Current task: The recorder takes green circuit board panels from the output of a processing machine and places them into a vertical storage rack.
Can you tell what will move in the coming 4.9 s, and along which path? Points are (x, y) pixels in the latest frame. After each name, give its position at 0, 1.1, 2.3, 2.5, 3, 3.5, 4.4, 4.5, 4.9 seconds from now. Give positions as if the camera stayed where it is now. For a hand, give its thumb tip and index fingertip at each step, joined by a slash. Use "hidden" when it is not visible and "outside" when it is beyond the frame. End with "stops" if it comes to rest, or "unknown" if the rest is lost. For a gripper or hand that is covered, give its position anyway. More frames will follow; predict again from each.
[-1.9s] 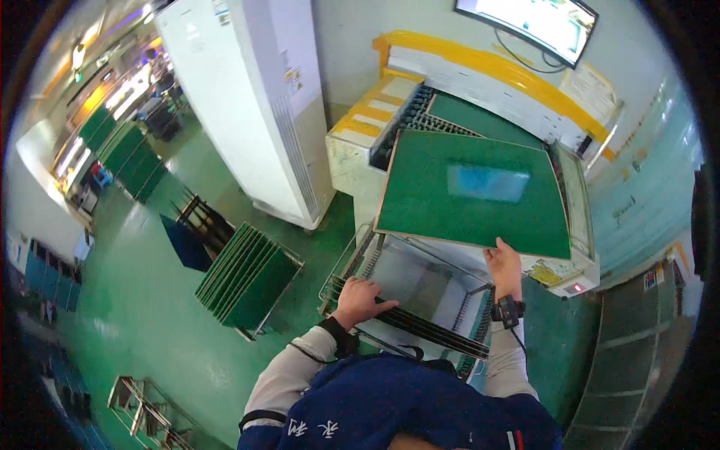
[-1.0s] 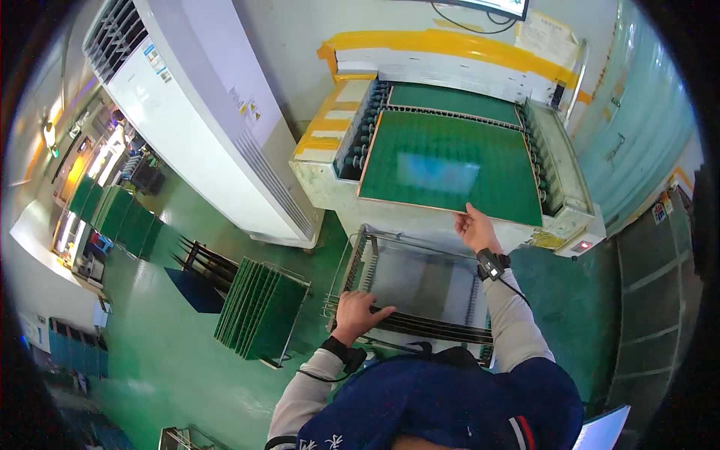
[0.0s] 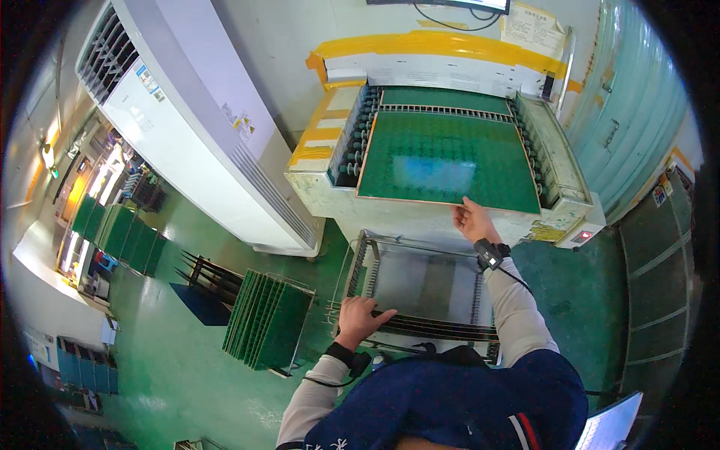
green circuit board panel: (447, 157) (426, 148) stops
left hand: (393, 312)/(372, 312) (393, 312)/(377, 304) (396, 310)/(379, 306) (398, 310)/(380, 308) (397, 306)/(379, 307) (395, 313)/(381, 308) (400, 313)/(390, 305) (403, 311)/(388, 307) (412, 322)/(387, 319)
right hand: (464, 198)/(459, 203) (424, 319)/(426, 316) (423, 316)/(429, 315) (426, 315)/(432, 314) (429, 307)/(437, 307) (431, 308)/(435, 303) (438, 298)/(443, 294) (438, 299)/(442, 294) (439, 302)/(450, 295)

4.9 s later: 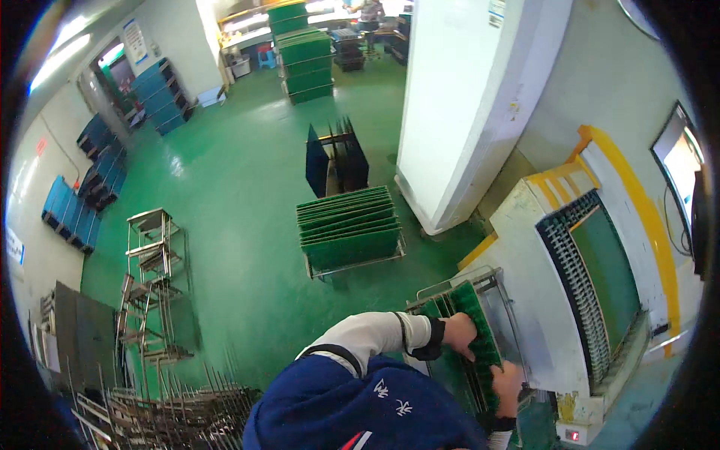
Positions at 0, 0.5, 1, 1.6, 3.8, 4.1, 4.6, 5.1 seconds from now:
green circuit board panel: (480, 343) (595, 316) (619, 326) (627, 339) (633, 329) (630, 328) (629, 325) (630, 321)
right hand: (492, 369)/(501, 373) (579, 382)/(579, 384) (557, 378)/(560, 375) (534, 364)/(530, 362) (551, 347)/(547, 350) (552, 345)/(548, 346) (554, 342)/(551, 342) (560, 336)/(557, 337)

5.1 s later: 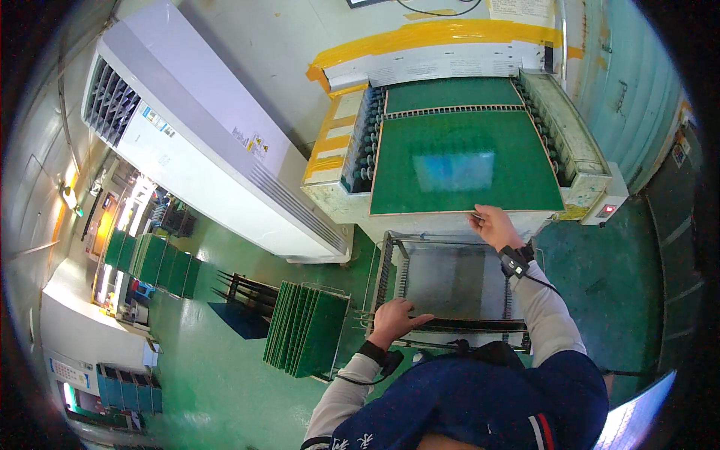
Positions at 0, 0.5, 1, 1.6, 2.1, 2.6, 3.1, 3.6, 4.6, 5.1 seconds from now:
green circuit board panel: (464, 160) (454, 157) (442, 120) stops
right hand: (479, 205)/(478, 208) (477, 200)/(476, 203) (474, 206)/(468, 211) (447, 325)/(449, 319) (448, 319)/(457, 317) (448, 313)/(455, 309) (445, 318)/(455, 313) stops

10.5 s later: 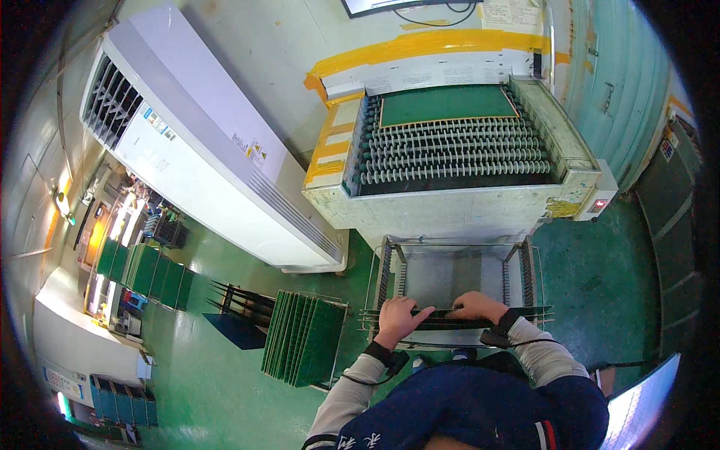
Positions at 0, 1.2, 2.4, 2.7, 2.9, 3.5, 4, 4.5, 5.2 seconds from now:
green circuit board panel: (453, 310) (453, 310) (448, 316) (436, 317) (416, 317) (434, 184) (434, 164) (420, 151) (377, 156)
left hand: (431, 310)/(412, 311) (431, 310)/(412, 311) (436, 328)/(418, 326) (436, 321)/(416, 326) (437, 320)/(418, 324) (438, 316)/(420, 316) stops
right hand: (448, 317)/(457, 312) (447, 318)/(456, 311) (459, 313)/(461, 308) (459, 308)/(463, 303) (465, 300)/(473, 293) (536, 187)/(532, 182) (497, 181)/(497, 182) (472, 169)/(465, 176) (470, 192)/(464, 201)

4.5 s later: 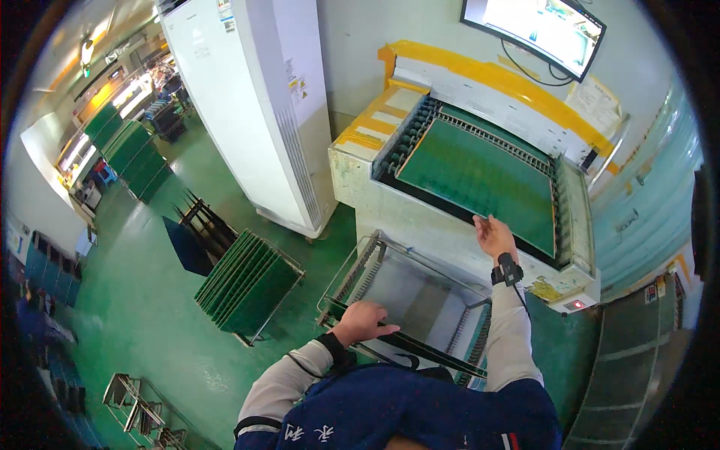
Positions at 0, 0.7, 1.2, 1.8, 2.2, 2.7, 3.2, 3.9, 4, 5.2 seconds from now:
right hand: (491, 215)/(482, 217) (481, 234)/(471, 239) (425, 336)/(423, 331) (411, 339)/(414, 336) stops

